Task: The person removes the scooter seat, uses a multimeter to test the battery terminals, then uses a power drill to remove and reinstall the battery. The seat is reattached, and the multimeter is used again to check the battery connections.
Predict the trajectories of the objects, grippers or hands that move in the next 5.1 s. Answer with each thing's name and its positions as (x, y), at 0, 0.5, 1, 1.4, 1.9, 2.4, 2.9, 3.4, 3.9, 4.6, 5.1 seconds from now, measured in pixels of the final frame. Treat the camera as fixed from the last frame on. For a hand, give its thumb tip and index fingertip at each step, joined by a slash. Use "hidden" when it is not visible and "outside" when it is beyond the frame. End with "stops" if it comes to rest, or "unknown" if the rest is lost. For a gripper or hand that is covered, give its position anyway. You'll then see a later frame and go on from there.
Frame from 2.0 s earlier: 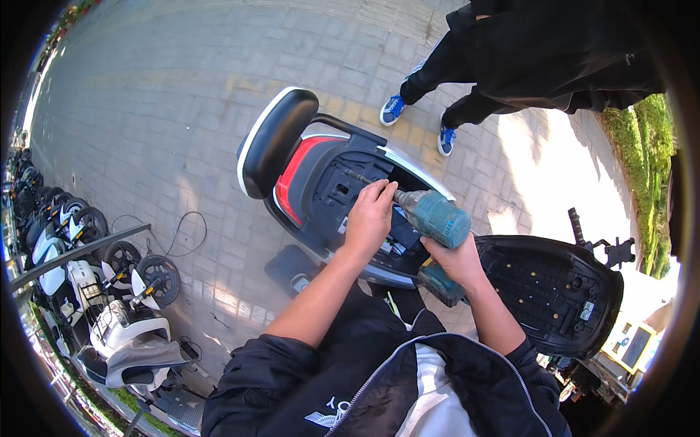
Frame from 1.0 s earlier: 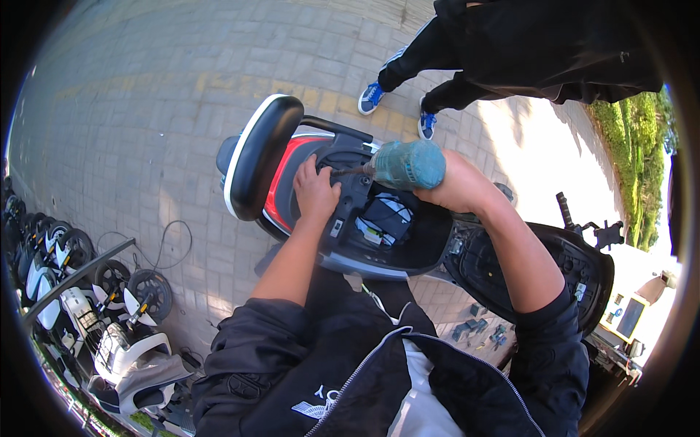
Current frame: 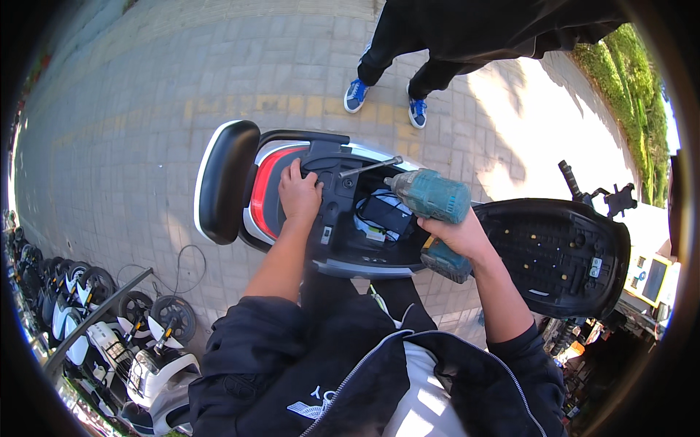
teal cordless impact drill: (435, 200) (452, 245) (440, 253) (419, 274) (435, 282) (451, 285) (457, 290) (483, 265) (484, 281) (402, 267) (380, 229)
long metal socket extension: (370, 167) (401, 161) (429, 156) (429, 156) (429, 156) (429, 156) (412, 184) (377, 251) (384, 295) (351, 230) (356, 212)
left hand: (320, 186)/(315, 179) (335, 197)/(339, 194) (297, 215)/(294, 211) (304, 219)/(301, 214) (348, 209)/(343, 207) (376, 210)/(374, 218) (454, 173)/(446, 195) (392, 275)/(367, 277) (394, 317)/(364, 313) (346, 238)/(344, 229) (340, 221)/(334, 209)
right hand: (422, 223)/(424, 201) (440, 259)/(442, 247) (431, 269)/(432, 254) (414, 290)/(417, 269) (426, 297)/(431, 283) (442, 300)/(448, 283) (447, 304)/(453, 286) (467, 291)/(467, 269) (484, 305)/(467, 279) (398, 283)/(395, 257) (385, 248)/(376, 219)

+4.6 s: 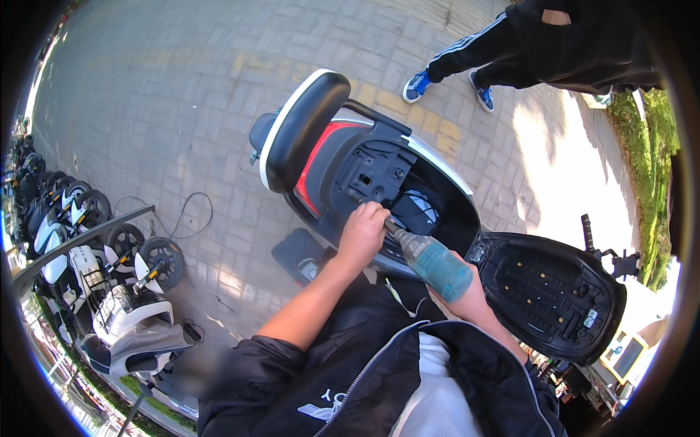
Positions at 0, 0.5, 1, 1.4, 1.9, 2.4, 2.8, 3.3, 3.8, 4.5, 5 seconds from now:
teal cordless impact drill: (436, 265) (435, 221) (444, 221) (452, 234) (446, 265) (457, 342) (473, 370) (478, 375) (467, 376) (469, 373) (465, 353)
long metal socket extension: (383, 220) (394, 203) (402, 202) (394, 207) (381, 222) (394, 276) (421, 322) (424, 321) (419, 312) (420, 315) (428, 285)
left hand: (384, 225)/(386, 215) (384, 207)/(382, 193) (389, 206)/(386, 195) (371, 209)/(361, 190) (349, 198)/(350, 191) (386, 249)/(396, 242) (433, 323)/(438, 309) (441, 279)/(440, 290) (453, 332)/(443, 331) (448, 322)/(446, 329) (450, 288)/(447, 299)
right hand: (428, 281)/(432, 255) (435, 240)/(433, 211) (441, 251)/(441, 228) (449, 261)/(450, 238) (436, 283)/(439, 258) (447, 349)/(453, 331) (457, 377)/(466, 358) (463, 384)/(475, 361) (449, 380)/(464, 364) (462, 376)/(476, 354) (456, 364)/(472, 340)

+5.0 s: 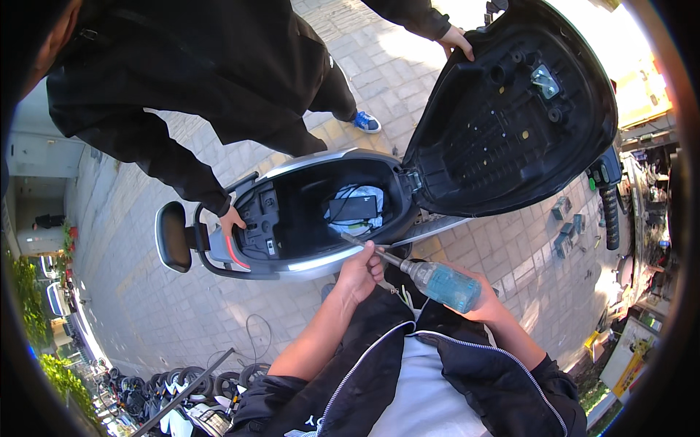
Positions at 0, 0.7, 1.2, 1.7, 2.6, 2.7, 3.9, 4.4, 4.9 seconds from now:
teal cordless impact drill: (446, 286) (448, 296) (450, 298) (445, 293) (447, 297) (447, 298) (332, 233) (345, 217) (358, 215)
long metal socket extension: (375, 251) (383, 267) (384, 266) (374, 265) (379, 270) (380, 271) (335, 194) (358, 192) (364, 199)
left hand: (369, 240)/(380, 250) (379, 258)/(388, 267) (379, 257)/(389, 267) (377, 256)/(387, 265) (376, 261)/(385, 271) (376, 261)/(386, 271) (335, 194)/(341, 207) (358, 193)/(358, 204) (364, 202)/(365, 209)
right hand: (444, 305)/(442, 266) (450, 310)/(448, 275) (453, 317)/(447, 277) (451, 311)/(445, 273) (451, 312)/(445, 274) (450, 313)/(445, 276) (335, 254)/(358, 218) (322, 214)/(336, 217) (341, 216)/(342, 218)

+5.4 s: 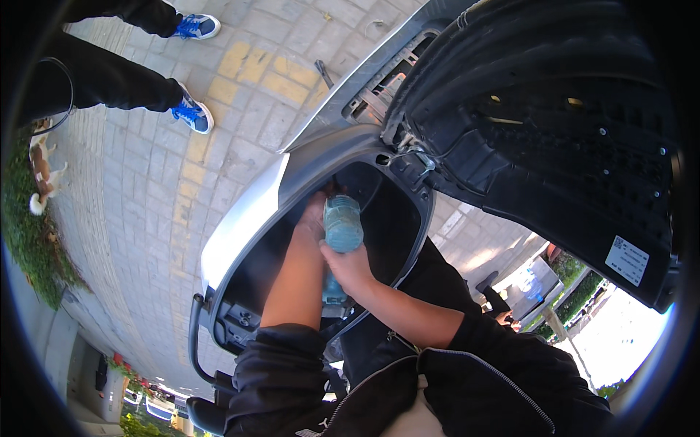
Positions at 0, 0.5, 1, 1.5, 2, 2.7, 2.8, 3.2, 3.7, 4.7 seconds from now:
teal cordless impact drill: (342, 225) (335, 230) (344, 239) (373, 254) (378, 250) (379, 247) (378, 248) (376, 251) (380, 258) (456, 344)
long metal socket extension: (335, 187) (331, 190) (339, 197) (369, 210) (370, 208) (371, 207) (370, 207) (369, 208) (372, 218) (408, 376)
left hand: (327, 179)/(337, 186) (324, 176)/(332, 182) (331, 181)/(340, 192) (364, 207)/(374, 221) (363, 208)/(374, 217) (364, 205)/(370, 211) (362, 205)/(369, 209) (361, 203)/(371, 214) (361, 205)/(372, 217) (384, 344)/(406, 339)
right hand: (320, 243)/(328, 234) (309, 244)/(316, 237) (317, 256)/(324, 251) (338, 268)/(345, 266) (344, 265)/(351, 258) (346, 263)/(352, 257) (345, 263)/(351, 257) (343, 265)/(349, 260) (344, 272)/(350, 266) (451, 343)/(459, 323)

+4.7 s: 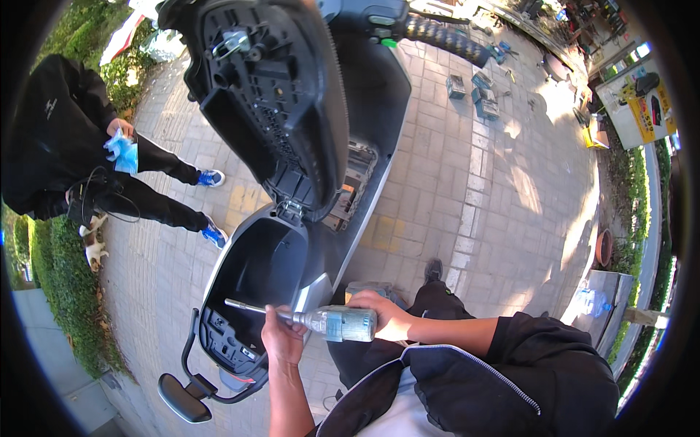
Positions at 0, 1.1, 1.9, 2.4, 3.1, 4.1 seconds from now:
teal cordless impact drill: (345, 323) (451, 252) (450, 246) stops
long metal socket extension: (260, 310) (432, 234) (431, 226) stops
black scooter seat with storage tub: (268, 104) (268, 104) (268, 104) (268, 104) (289, 93) (160, 178)
left hand: (266, 305)/(288, 310) (431, 238)/(431, 247) (412, 272)/(417, 272) (273, 307)/(280, 308) (247, 359)/(251, 367) (215, 401)/(214, 397)
right hand: (357, 333)/(346, 305) (450, 268)/(455, 254) (467, 301)/(471, 294) (469, 255)/(470, 244) (319, 22)/(334, 11) (69, 322)/(27, 248)

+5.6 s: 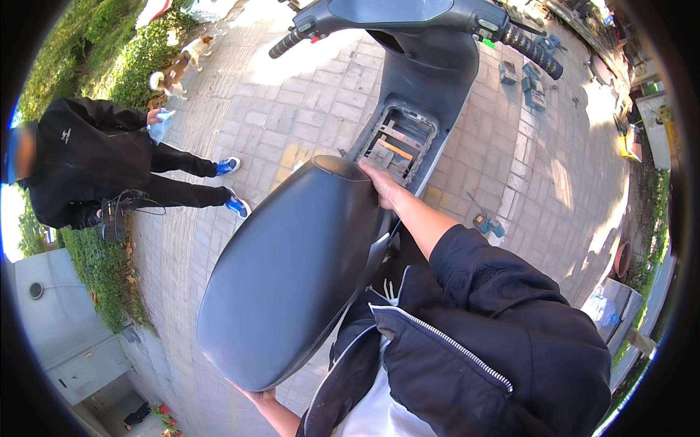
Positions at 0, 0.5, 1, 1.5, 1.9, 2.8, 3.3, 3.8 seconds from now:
black scooter seat with storage tub: (290, 273) (298, 277) (298, 299) (303, 240) (309, 241) (297, 262) stops
left hand: (228, 374)/(237, 356) (246, 380)/(256, 371) (235, 390)/(245, 388) (295, 179)/(281, 190) (328, 200)/(323, 202) (331, 192)/(321, 199) (327, 192)/(320, 195) (325, 188)/(324, 193)
right hand: (363, 160)/(355, 171) (362, 172)/(347, 187) (345, 203)/(344, 208) (338, 208)/(341, 213) (342, 203)/(341, 214) (327, 190)/(325, 195) (328, 183)/(325, 188) (327, 186)/(324, 189)

